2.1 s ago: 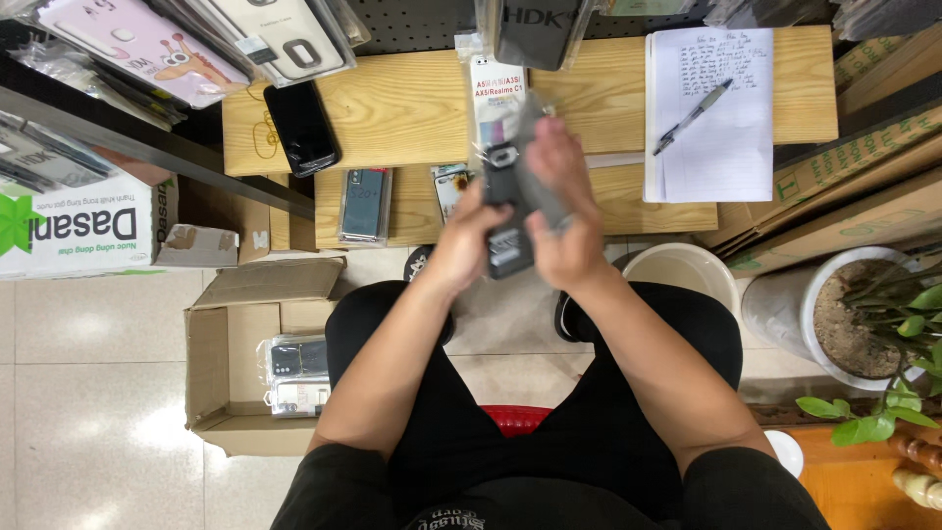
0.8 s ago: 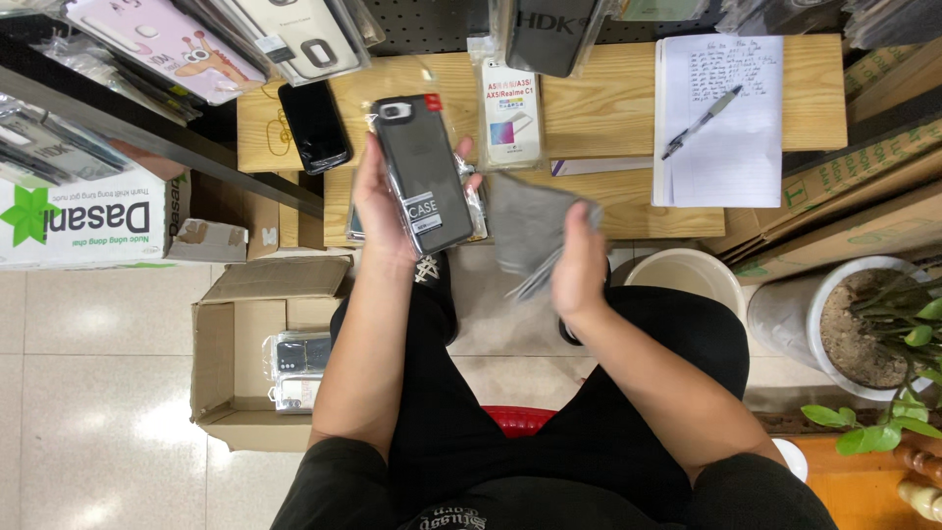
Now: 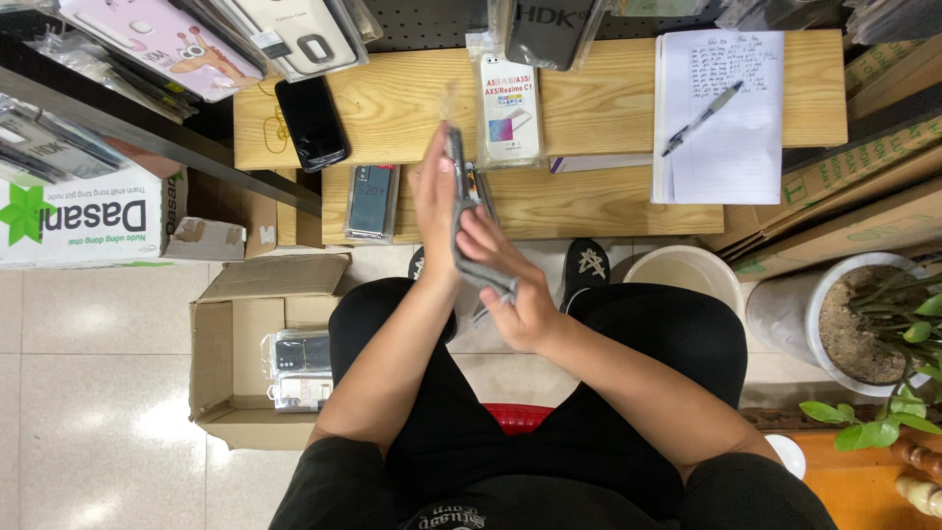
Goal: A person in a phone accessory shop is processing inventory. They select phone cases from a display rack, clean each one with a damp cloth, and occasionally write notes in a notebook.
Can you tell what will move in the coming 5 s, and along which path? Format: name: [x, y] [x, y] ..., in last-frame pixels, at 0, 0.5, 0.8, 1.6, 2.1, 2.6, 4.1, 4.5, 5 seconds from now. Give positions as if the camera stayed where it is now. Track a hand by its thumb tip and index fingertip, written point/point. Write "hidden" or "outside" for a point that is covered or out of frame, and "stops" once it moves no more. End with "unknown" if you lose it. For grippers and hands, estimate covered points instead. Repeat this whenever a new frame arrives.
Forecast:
black phone case in clear plastic sleeve: [458, 177] [520, 229] [474, 203] [520, 234] [526, 226] [467, 193] [439, 178] [515, 247] [522, 230]
gray cleaning cloth: [483, 262] [560, 215] [520, 262] [554, 222] [572, 216] [500, 243] [471, 275] [529, 208] [592, 144]
left hand: [444, 171]/[445, 137] [516, 195]/[515, 154] [448, 159]/[454, 128] [516, 206]/[506, 155] [525, 209]/[510, 155] [454, 173]/[442, 134] [418, 157]/[449, 159] [512, 211]/[536, 184] [509, 215]/[521, 191]
right hand: [488, 296]/[460, 243] [583, 222]/[540, 166] [545, 248]/[532, 215] [560, 232]/[532, 180] [586, 212]/[567, 166] [508, 251]/[476, 211] [475, 310]/[447, 254] [527, 240]/[518, 170] [605, 169]/[589, 126]

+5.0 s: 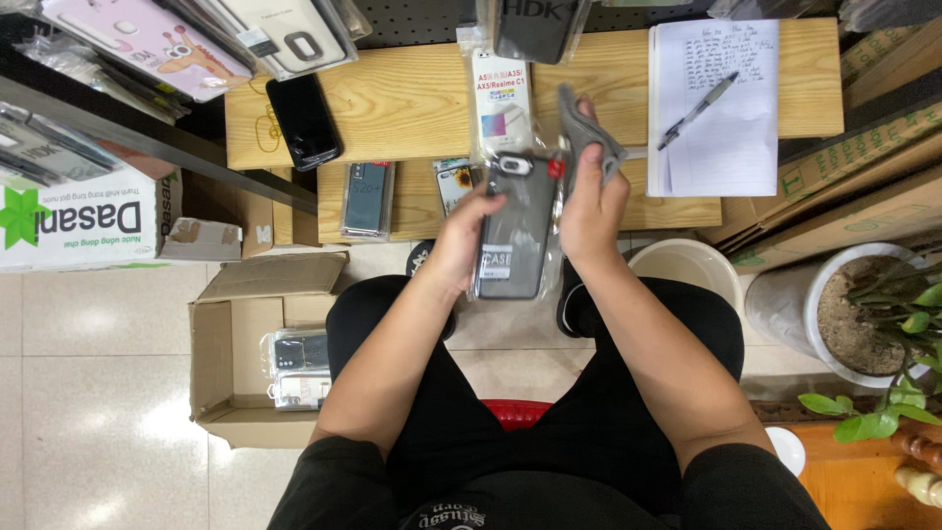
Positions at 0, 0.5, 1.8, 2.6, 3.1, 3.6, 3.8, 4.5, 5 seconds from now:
black phone case in clear plastic sleeve: [517, 224] [456, 151] [501, 287] [516, 294] [521, 295] [503, 278] [487, 263] [445, 186] [500, 227]
gray cleaning cloth: [584, 135] [486, 215] [502, 188] [519, 219] [525, 221] [507, 191] [496, 182] [536, 195] [515, 154]
left hand: [503, 208]/[515, 184] [421, 171]/[469, 160] [484, 202]/[496, 174] [478, 214]/[503, 196] [492, 216]/[506, 197] [484, 196]/[501, 167] [475, 187]/[482, 172] [443, 195]/[426, 110] [506, 223]/[519, 151]
right hand: [598, 161]/[582, 117] [440, 286]/[432, 229] [448, 268]/[452, 197] unknown

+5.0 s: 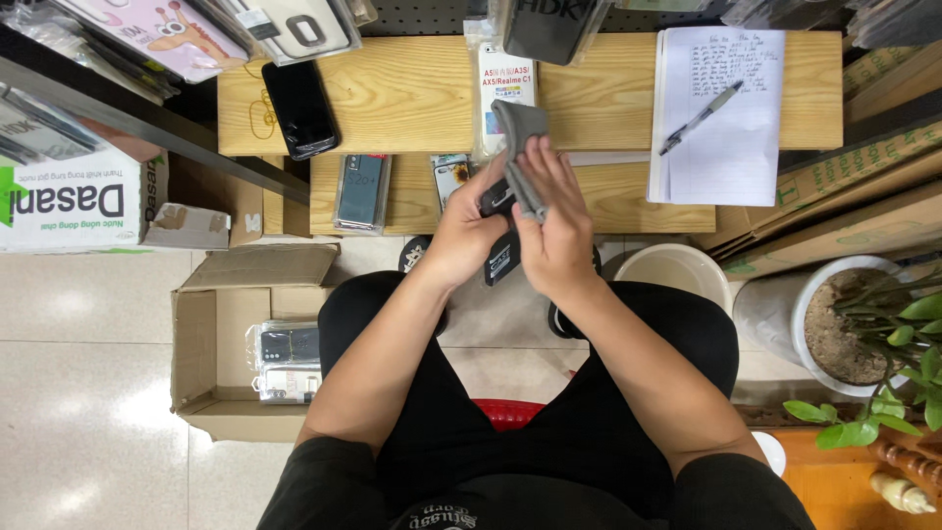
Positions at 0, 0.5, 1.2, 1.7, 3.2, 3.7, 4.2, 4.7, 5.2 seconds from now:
black phone case in clear plastic sleeve: [502, 228] [501, 248] [499, 245] [501, 255] [514, 223] [511, 222] [508, 221] [513, 231] [516, 242]
gray cleaning cloth: [521, 155] [500, 199] [518, 179] [511, 196] [586, 151] [531, 188] [605, 178] [558, 160] [551, 151]
left hand: [508, 224]/[525, 151] [514, 218]/[528, 168] [510, 222]/[524, 161] [521, 223]/[542, 194] [520, 223]/[522, 148] [513, 228]/[539, 185] [510, 226]/[525, 156] [518, 235]/[519, 146] [525, 242]/[536, 171]
right hand: [521, 203]/[521, 162] [522, 244]/[503, 220] [518, 204]/[511, 191] [527, 226]/[503, 211] [582, 181]/[572, 143] [483, 248]/[464, 207] [682, 170]/[648, 122] [563, 200]/[551, 187] [552, 167]/[541, 131]

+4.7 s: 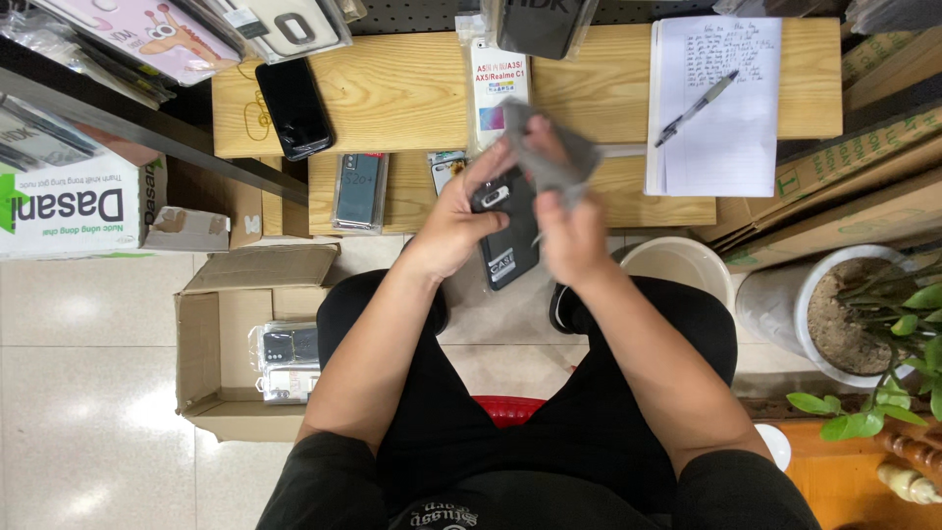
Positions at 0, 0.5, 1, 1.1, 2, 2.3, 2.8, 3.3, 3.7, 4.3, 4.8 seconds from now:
black phone case in clear plastic sleeve: [508, 227] [511, 238] [500, 242] [494, 247] [507, 241] [520, 158] [539, 149] [506, 230] [490, 213] [539, 128] [499, 189]
gray cleaning cloth: [552, 155] [543, 146] [519, 158] [511, 164] [515, 177] [506, 212] [516, 192] [513, 186] [546, 186] [513, 177] [595, 181]
left hand: [513, 231]/[511, 141] [520, 238]/[530, 166] [518, 220]/[520, 143] [520, 220]/[523, 150] [500, 202]/[495, 119] [505, 224]/[503, 132] [513, 218]/[522, 145] [511, 190]/[515, 155] [495, 187]/[497, 144] [520, 205]/[521, 188] [493, 173]/[487, 134]
right hand: [557, 195]/[546, 182] [544, 162]/[534, 125] [512, 196]/[512, 146] [502, 208]/[499, 155] [520, 204]/[509, 177] [501, 232]/[479, 207] [493, 237]/[465, 203] [538, 205]/[514, 171] [570, 186]/[557, 185] [491, 222]/[472, 196] [625, 162]/[590, 143]

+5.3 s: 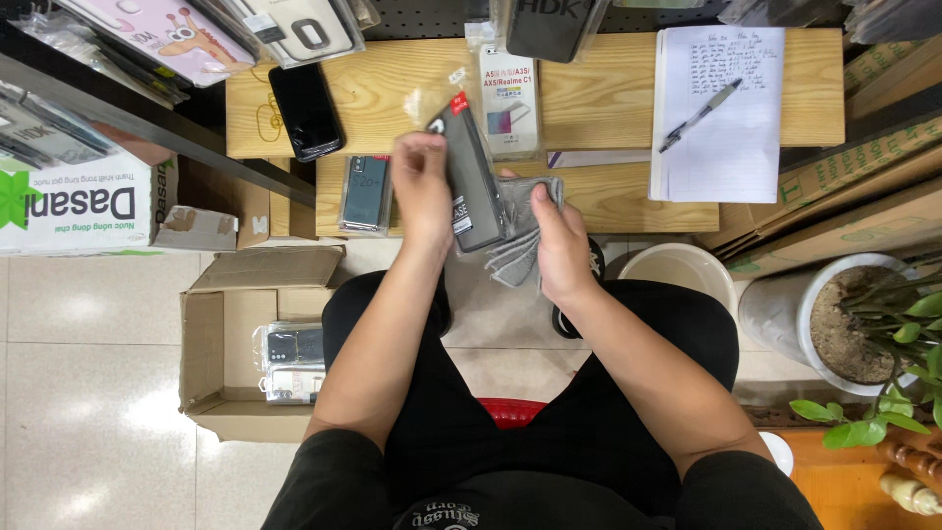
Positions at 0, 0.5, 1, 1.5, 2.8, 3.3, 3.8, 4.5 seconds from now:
black phone case in clear plastic sleeve: [467, 174] [458, 143] [490, 98] [568, 146] [503, 209] [505, 169] [473, 148] [486, 147]
gray cleaning cloth: [523, 224] [561, 183] [488, 214] [575, 148] [528, 155] [602, 140] [512, 178] [583, 144]
left hand: [438, 143]/[430, 142] [429, 154]/[455, 135] [430, 162]/[500, 155] [522, 216]/[547, 174] [480, 155]/[538, 163] [482, 173]/[493, 149] [446, 153]/[482, 136] [460, 152]/[482, 133]
right hand: [528, 179]/[506, 198] [603, 157]/[574, 152] [443, 281]/[437, 226] [542, 207]/[559, 139] [486, 207]/[490, 147] [630, 129]/[620, 131] [503, 212]/[506, 159] [578, 172]/[562, 148]

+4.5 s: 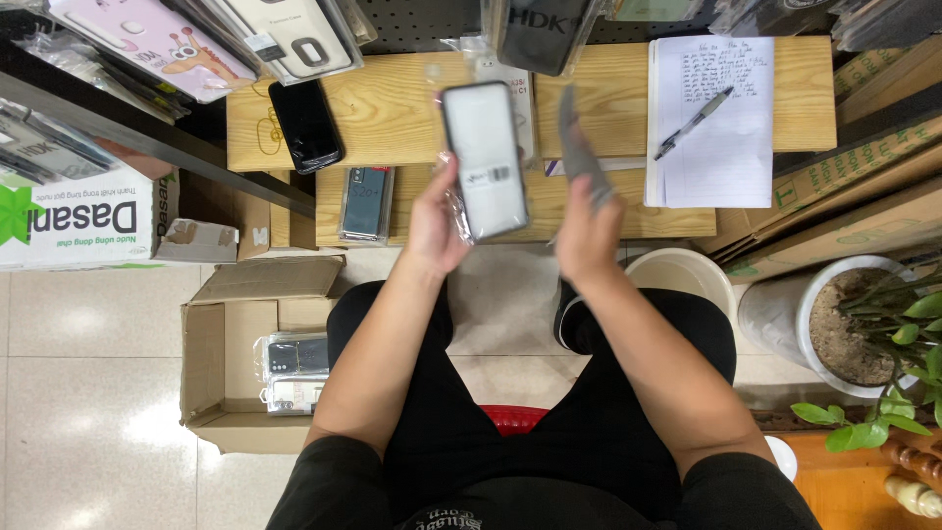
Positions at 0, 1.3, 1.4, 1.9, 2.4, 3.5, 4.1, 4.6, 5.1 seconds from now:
black phone case in clear plastic sleeve: [484, 159] [524, 198] [509, 198] [432, 158] [497, 183] [445, 158] [459, 175] [492, 181] [505, 233]
gray cleaning cloth: [580, 155] [560, 176] [542, 194] [466, 274] [515, 220] [490, 264] [538, 207] [508, 215] [534, 171]
left hand: [459, 164]/[480, 144] [524, 191]/[537, 183] [498, 181]/[530, 186] [418, 147]/[424, 139] [492, 179]/[484, 134] [434, 153]/[413, 127] [440, 157]/[449, 137] [482, 181]/[480, 128] [502, 192]/[522, 162]
right hand: [576, 182]/[559, 159] [570, 188]/[544, 140] [557, 212]/[523, 162] [462, 299]/[448, 248] [520, 233]/[495, 177] [495, 264]/[463, 220] [572, 214]/[551, 195] [507, 237]/[489, 185] [516, 226]/[502, 171]

